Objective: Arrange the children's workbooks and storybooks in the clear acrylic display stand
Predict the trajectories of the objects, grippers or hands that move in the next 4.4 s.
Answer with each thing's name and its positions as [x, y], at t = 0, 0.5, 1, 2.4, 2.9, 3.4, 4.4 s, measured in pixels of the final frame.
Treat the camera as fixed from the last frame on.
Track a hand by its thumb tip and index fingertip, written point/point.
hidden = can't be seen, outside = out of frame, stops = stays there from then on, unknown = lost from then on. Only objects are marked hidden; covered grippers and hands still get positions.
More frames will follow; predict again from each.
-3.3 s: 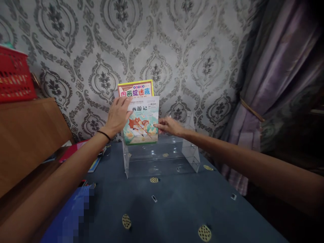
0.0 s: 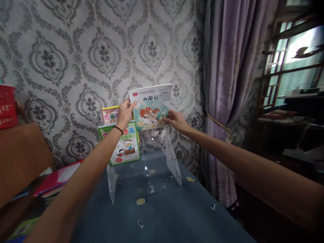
white Journey to the West storybook: [151, 107] [152, 111] [149, 115] [150, 123] stops
left hand: [138, 99]/[137, 101] [140, 102]/[140, 102] [136, 109]/[134, 114] [135, 116]/[134, 113] [134, 115]/[134, 114] [136, 113]/[134, 112] [120, 106]/[115, 101]

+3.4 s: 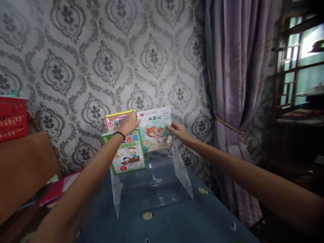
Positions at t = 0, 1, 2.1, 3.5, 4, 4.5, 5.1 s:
left hand: [139, 120]/[137, 118] [123, 113]/[118, 109] [115, 128]/[115, 124] unknown

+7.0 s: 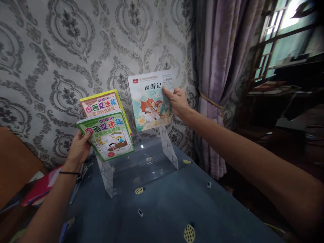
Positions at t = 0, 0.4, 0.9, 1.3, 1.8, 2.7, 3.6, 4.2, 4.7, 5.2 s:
white Journey to the West storybook: [151, 101] [143, 109] [142, 111] [142, 115] [143, 124] [145, 126] stops
left hand: [93, 130]/[91, 125] [94, 131]/[91, 126] [93, 131]/[91, 126] [93, 130]/[91, 125] [94, 130]/[91, 125] [92, 129]/[93, 124] [92, 132]/[94, 127] stops
right hand: [163, 88]/[161, 89] [152, 96]/[152, 98] [150, 99]/[150, 101] [150, 103]/[150, 105] [151, 108]/[150, 108] [154, 101]/[155, 107] [154, 112]/[153, 112] [156, 111]/[155, 113] [155, 112]/[154, 114] [155, 116]/[155, 116]

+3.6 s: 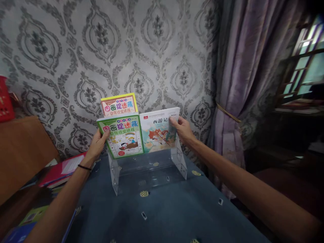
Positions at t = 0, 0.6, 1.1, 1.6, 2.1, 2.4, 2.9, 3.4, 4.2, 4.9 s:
white Journey to the West storybook: [159, 130] [160, 129] [159, 130] [159, 131] [159, 132] [159, 131] [159, 131] [171, 106] [170, 124] [167, 150]
left hand: [110, 129]/[111, 125] [112, 128]/[113, 125] [111, 130]/[113, 126] [112, 132]/[112, 126] [113, 134]/[111, 128] [113, 136]/[110, 128] unknown
right hand: [170, 118]/[168, 118] [171, 117]/[169, 119] [171, 118]/[169, 120] [170, 122]/[170, 122] [169, 125]/[170, 124] [168, 126]/[170, 124] [170, 118]/[168, 118] [189, 96]/[187, 94] [183, 114]/[180, 110] [180, 140]/[177, 137]

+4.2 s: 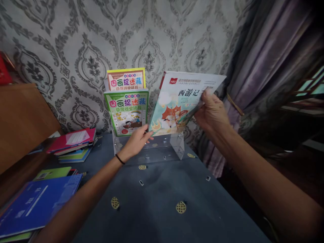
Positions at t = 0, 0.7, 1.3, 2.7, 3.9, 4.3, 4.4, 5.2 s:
white Journey to the West storybook: [181, 105] [171, 132] [170, 142] [172, 147] stops
blue booklet: [38, 202] [38, 202] [38, 202] [38, 202] [38, 202] [44, 194] [43, 195] [36, 212]
left hand: [153, 132]/[154, 133] [153, 149]/[153, 150] [154, 153]/[152, 154] [131, 170]/[132, 166] [90, 160]/[91, 155] [83, 178]/[84, 168] [80, 185]/[81, 171] [50, 230]/[65, 197]
right hand: [202, 92]/[198, 89] [189, 121]/[185, 119] [189, 133]/[184, 133] unknown

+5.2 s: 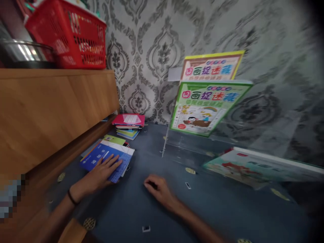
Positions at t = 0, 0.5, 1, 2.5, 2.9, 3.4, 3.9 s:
blue booklet: [105, 161] [117, 166] [126, 168] [154, 188] [151, 189] [153, 191] [151, 189]
left hand: [112, 178]/[122, 161] [120, 175]/[133, 170] [136, 183]/[143, 177] [138, 180]/[142, 168] [136, 182]/[141, 172] [137, 180]/[141, 173] [137, 178]/[141, 170]
right hand: [146, 182]/[144, 187] [145, 183]/[142, 168] [146, 179]/[142, 169] [171, 218]/[163, 208] [148, 186]/[140, 175] [157, 170]/[151, 163] [160, 188]/[154, 185]

